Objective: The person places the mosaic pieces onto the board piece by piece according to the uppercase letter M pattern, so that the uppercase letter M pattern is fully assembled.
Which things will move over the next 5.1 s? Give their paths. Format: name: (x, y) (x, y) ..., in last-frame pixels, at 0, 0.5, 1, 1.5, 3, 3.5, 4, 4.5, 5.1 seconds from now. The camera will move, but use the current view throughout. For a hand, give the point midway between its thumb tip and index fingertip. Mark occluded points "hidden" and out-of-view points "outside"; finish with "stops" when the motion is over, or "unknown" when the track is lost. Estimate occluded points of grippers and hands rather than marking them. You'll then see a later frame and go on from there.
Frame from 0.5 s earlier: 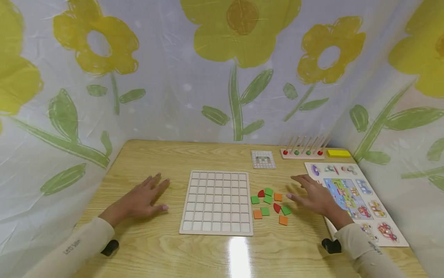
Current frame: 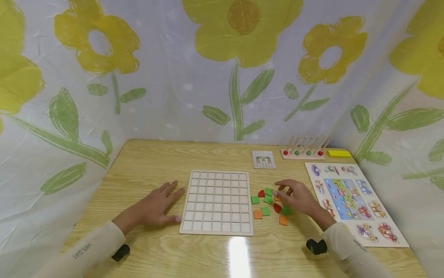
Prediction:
red quarter-circle mosaic piece: (262, 194) (262, 194) (261, 193) (261, 191) (261, 187) (257, 186) (250, 187) (241, 188) (232, 189)
right hand: (268, 188) (258, 191) (256, 193) (255, 190) (251, 190) (247, 187) (240, 188) (233, 191) (224, 189)

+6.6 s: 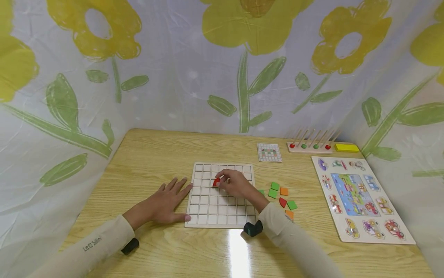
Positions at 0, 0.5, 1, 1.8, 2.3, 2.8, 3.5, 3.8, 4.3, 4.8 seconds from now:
red quarter-circle mosaic piece: (216, 182) (212, 181) (209, 182) (206, 182) stops
right hand: (212, 180) (208, 181) (205, 182) (202, 183) (202, 182) (202, 182) (211, 177) (224, 176) (246, 177) (263, 183)

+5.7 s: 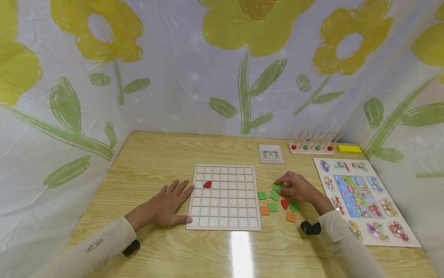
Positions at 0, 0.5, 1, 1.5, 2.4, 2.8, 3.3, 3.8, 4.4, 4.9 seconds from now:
green square mosaic piece: (277, 188) (277, 188) (278, 188) (275, 182) (264, 178) (257, 178) (249, 178) (241, 179) (237, 182) (233, 181)
right hand: (269, 187) (268, 188) (267, 188) (266, 181) (257, 177) (250, 178) (241, 179) (234, 180) (230, 183) (226, 181)

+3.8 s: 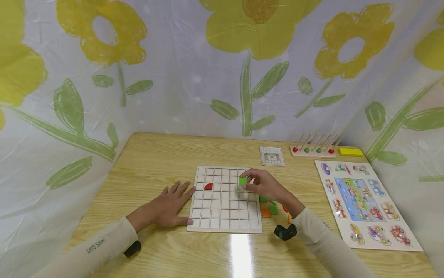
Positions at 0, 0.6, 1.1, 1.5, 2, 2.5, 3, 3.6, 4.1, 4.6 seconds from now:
green square mosaic piece: (243, 181) (238, 184) (235, 183) (230, 183) (225, 184) (221, 185) (218, 186) stops
right hand: (235, 182) (231, 185) (228, 183) (223, 183) (220, 184) (216, 184) (213, 185) (212, 186) (212, 186) (215, 178)

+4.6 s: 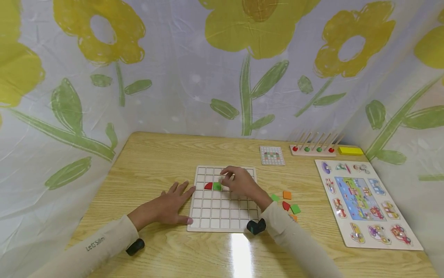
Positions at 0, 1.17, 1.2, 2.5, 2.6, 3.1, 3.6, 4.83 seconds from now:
orange square mosaic piece: (287, 195) (287, 195) (287, 195) (287, 195) (287, 195) (288, 194) (288, 191) (276, 189)
right hand: (215, 177) (269, 182) (270, 183) (278, 194) (278, 194) (278, 194) (277, 190) (268, 188)

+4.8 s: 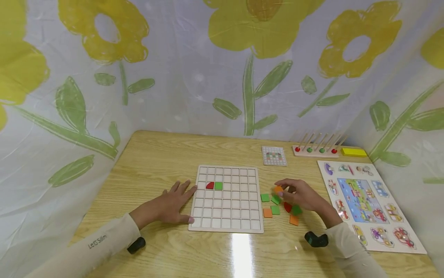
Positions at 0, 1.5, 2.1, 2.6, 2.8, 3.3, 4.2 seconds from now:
orange square mosaic piece: (278, 189) (260, 187) (254, 188) (249, 188) (247, 188) (240, 188) (233, 188)
right hand: (270, 189) (252, 186) (247, 187) (241, 187) (240, 187) (235, 187) (228, 187)

